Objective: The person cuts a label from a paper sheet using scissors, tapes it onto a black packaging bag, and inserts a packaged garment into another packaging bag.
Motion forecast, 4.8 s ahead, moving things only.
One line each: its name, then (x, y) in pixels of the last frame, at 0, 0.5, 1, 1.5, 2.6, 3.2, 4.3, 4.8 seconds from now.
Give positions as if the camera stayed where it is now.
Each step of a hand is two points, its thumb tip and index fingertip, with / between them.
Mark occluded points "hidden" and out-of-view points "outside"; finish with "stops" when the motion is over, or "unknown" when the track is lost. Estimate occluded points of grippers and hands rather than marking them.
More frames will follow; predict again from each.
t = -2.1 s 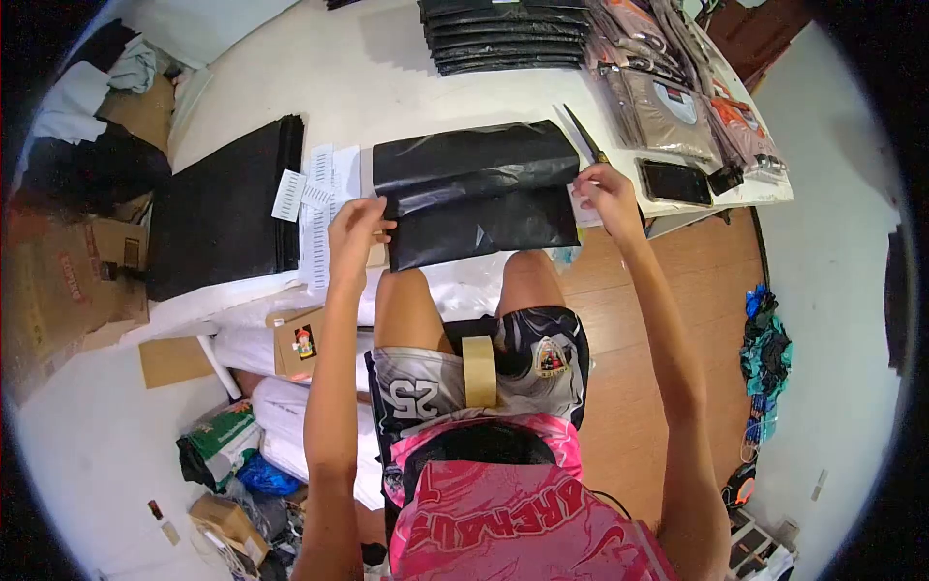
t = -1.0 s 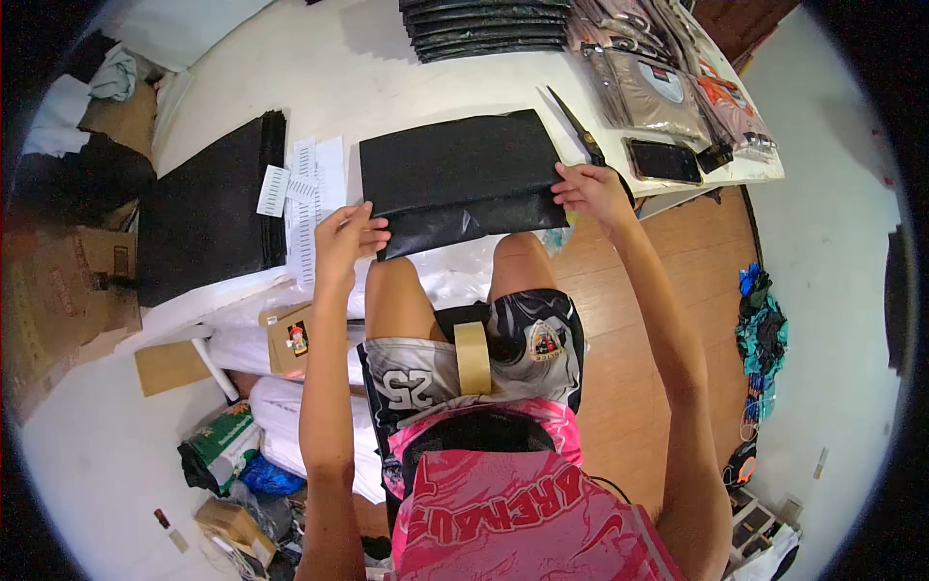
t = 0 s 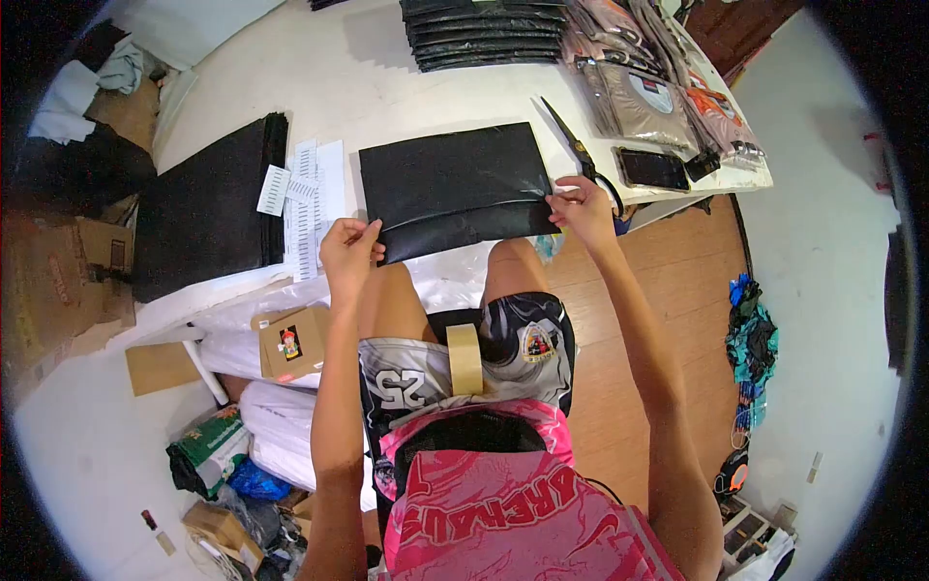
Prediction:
folded black plastic packaging bag: (456, 187) (457, 188) (452, 187) (456, 187) (454, 191) (456, 190) (452, 165) (449, 158)
left hand: (377, 221)/(370, 231) (447, 170)/(421, 139) (422, 158)/(406, 136) (373, 230)/(360, 223) (366, 222)/(370, 228) (377, 232)/(373, 240) (429, 228)/(414, 189) (387, 244)/(373, 219)
right hand: (549, 198)/(553, 190) (464, 166)/(470, 136) (477, 156)/(486, 128) (551, 191)/(554, 186) (552, 197)/(552, 202) (549, 202)/(554, 206) (497, 223)/(476, 188) (509, 241)/(512, 204)

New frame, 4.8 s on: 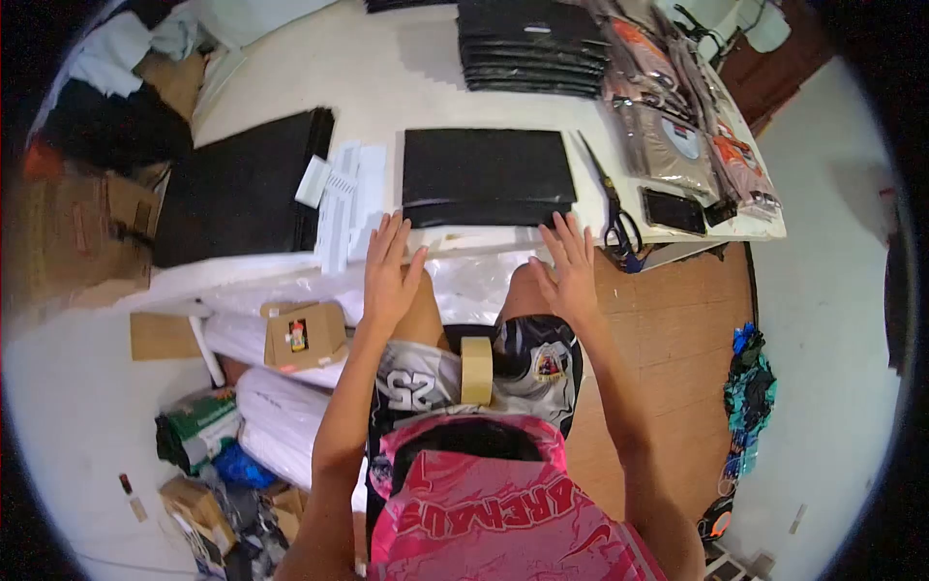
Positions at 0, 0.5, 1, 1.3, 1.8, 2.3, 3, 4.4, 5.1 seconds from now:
left hand: (420, 249)/(410, 223) (446, 337)/(443, 323) (436, 336)/(438, 322) (440, 334)/(442, 321) (440, 334)/(442, 322) (477, 371)/(456, 327) (476, 397)/(470, 360) (482, 388)/(472, 359) (482, 390)/(471, 359)
right hand: (534, 263)/(542, 228) (487, 312)/(482, 303) (455, 318)/(463, 337) (464, 319)/(471, 336) (464, 329)/(479, 334) (464, 329)/(481, 333) (487, 371)/(491, 356) (477, 362)/(496, 353) (478, 361)/(503, 357)

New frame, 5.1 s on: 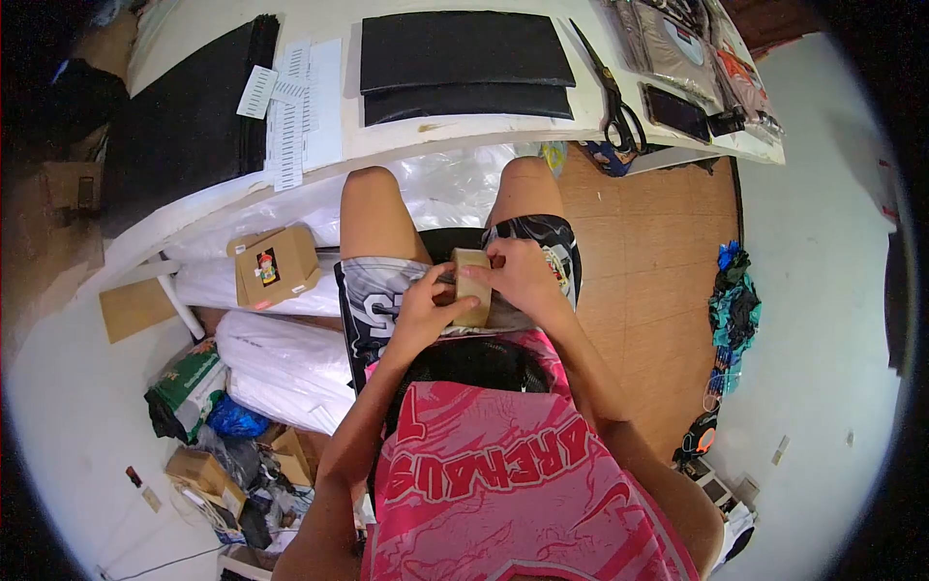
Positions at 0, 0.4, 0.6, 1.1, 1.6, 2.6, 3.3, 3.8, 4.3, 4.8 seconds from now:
left hand: (472, 304)/(457, 268) (472, 303)/(456, 266) (476, 300)/(457, 264) (475, 302)/(455, 265) (472, 302)/(454, 263) (480, 318)/(463, 268) stops
right hand: (467, 271)/(495, 265) (466, 274)/(492, 270) (478, 261)/(489, 253) (490, 255)/(488, 258) (492, 251)/(490, 263) (495, 281)/(499, 271) (498, 287)/(501, 274) (503, 272)/(503, 271) (502, 275)/(502, 275) (503, 279)/(504, 274)

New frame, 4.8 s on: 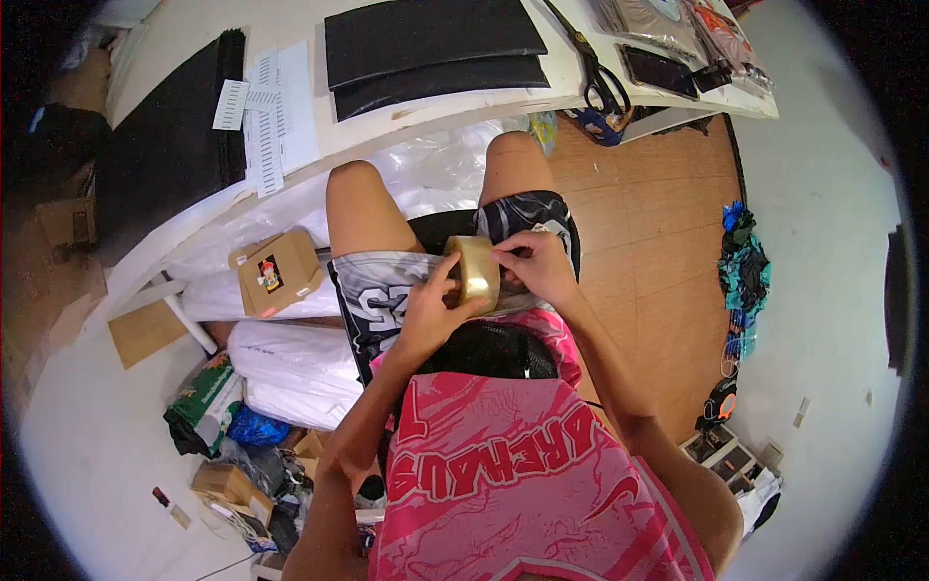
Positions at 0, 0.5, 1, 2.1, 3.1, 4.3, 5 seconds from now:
roll of clear packing tape: (473, 275) (471, 271) (470, 269) (460, 271) (450, 254) (452, 275) (453, 270)
left hand: (482, 303)/(457, 252) (476, 300)/(450, 244) (476, 294)/(442, 239) (473, 277)/(434, 236) (456, 254)/(425, 223) (457, 267)/(438, 252) (376, 240)/(355, 232)
right hand: (497, 259)/(497, 254) (492, 268)/(497, 261) (487, 256)/(489, 248) (479, 225)/(484, 216) (435, 118)/(443, 114) (434, 114)/(441, 112) (599, 100)/(606, 79)

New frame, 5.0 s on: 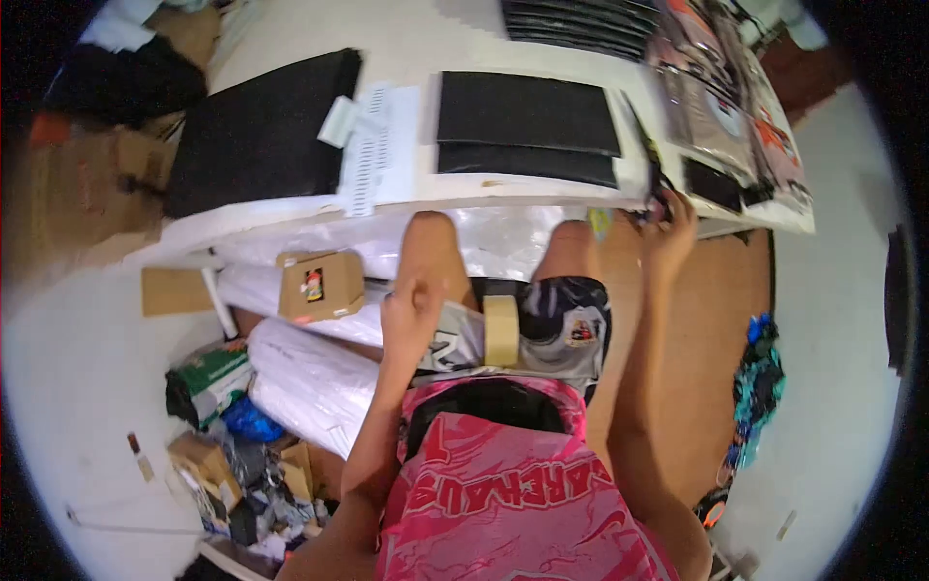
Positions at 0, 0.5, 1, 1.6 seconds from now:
large black-handled scissors: (655, 163) (653, 163) (571, 214) (517, 275)
small white printed label sheet: (340, 121) (337, 121) (328, 112) (374, 153)
left hand: (442, 287)/(423, 274) (329, 129)/(313, 125) (330, 135)/(326, 138) (376, 164)/(378, 171)
right hand: (657, 208)/(666, 190) (656, 200)/(659, 198) (556, 290)/(562, 265) (522, 337)/(539, 341)

